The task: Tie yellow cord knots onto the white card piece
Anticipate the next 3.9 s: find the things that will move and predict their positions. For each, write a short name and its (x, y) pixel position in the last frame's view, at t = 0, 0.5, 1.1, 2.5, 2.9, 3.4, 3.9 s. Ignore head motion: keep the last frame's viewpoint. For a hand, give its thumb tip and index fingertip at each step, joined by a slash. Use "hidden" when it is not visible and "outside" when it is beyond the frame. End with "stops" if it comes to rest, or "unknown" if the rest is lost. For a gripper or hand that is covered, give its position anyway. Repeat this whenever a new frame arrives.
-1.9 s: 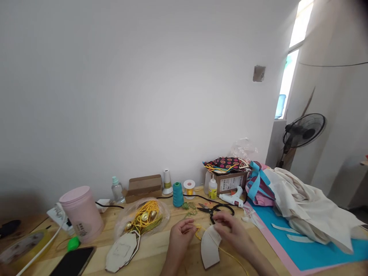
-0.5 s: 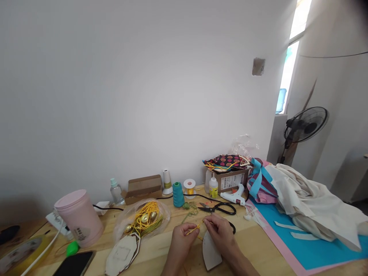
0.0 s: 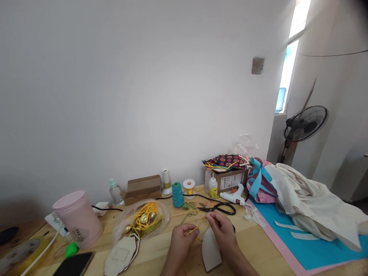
right hand: (208, 215)/(207, 223) (201, 228)/(198, 224) (203, 223)/(203, 231) (203, 226)/(202, 231) (201, 223)/(205, 231) (200, 225)/(199, 228) (201, 223)/(201, 228)

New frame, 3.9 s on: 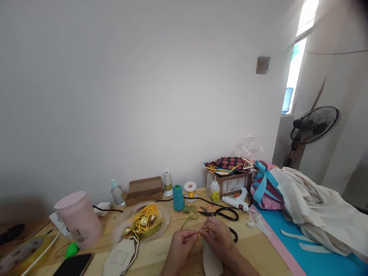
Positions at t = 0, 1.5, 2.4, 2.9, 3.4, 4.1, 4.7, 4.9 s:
left hand: (200, 234)/(203, 234) (201, 236)/(205, 232) (203, 236)/(207, 240) (202, 236)/(206, 242) (203, 236)/(207, 244) (199, 233)/(202, 236) stops
right hand: (202, 228)/(202, 235) (203, 227)/(206, 234) (204, 226)/(207, 234) (204, 226)/(208, 234) (205, 224)/(208, 234) (205, 223)/(212, 236) stops

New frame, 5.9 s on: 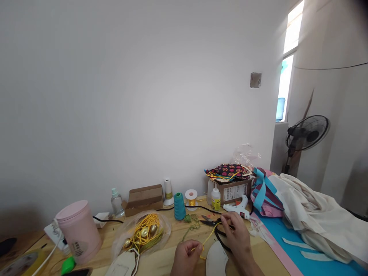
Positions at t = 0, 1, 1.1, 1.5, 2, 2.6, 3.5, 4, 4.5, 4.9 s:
right hand: (222, 218)/(221, 219) (205, 240)/(208, 246) (205, 240)/(208, 246) (206, 242)/(208, 246) (206, 240)/(207, 245) (207, 239)/(208, 245) (204, 245)/(195, 237) (204, 241)/(197, 232) (203, 247)/(197, 239) (205, 243)/(202, 244)

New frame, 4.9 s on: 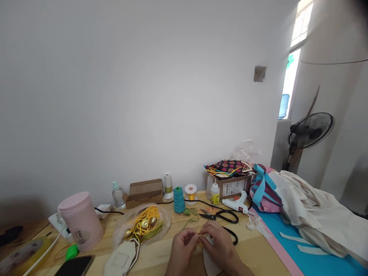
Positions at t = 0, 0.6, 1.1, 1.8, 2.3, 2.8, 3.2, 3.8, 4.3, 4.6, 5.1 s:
left hand: (200, 234)/(199, 236) (198, 233)/(198, 233) (198, 234)/(195, 226) (196, 232)/(193, 227) (197, 233)/(194, 226) (200, 235)/(201, 232) (200, 235)/(200, 236) stops
right hand: (203, 235)/(200, 236) (204, 236)/(200, 237) (202, 236)/(198, 237) (238, 209)/(238, 235) (203, 238)/(200, 239) (202, 236)/(199, 237) (203, 235)/(199, 236) (216, 228)/(212, 230) (206, 235)/(201, 229) (203, 237)/(198, 238) (203, 236)/(199, 236)

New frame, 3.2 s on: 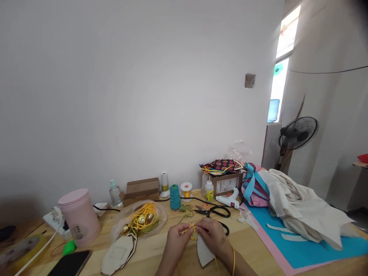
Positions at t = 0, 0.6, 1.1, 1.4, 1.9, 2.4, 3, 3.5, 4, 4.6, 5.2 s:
right hand: (198, 227)/(194, 228) (209, 220)/(206, 222) (200, 226)/(196, 221) (197, 228)/(193, 230) (197, 228)/(194, 228) (198, 225)/(195, 228) (198, 221)/(196, 225) (199, 221)/(198, 227) stops

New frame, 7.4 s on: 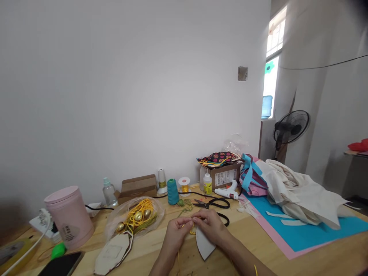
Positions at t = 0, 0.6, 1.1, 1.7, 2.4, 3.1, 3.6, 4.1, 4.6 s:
right hand: (195, 218)/(191, 220) (196, 216)/(195, 221) (197, 215)/(197, 222) (196, 215)/(197, 221) (198, 214)/(199, 221) (197, 218)/(194, 222) (198, 216)/(199, 224) (200, 221)/(195, 221) (194, 230)/(195, 230)

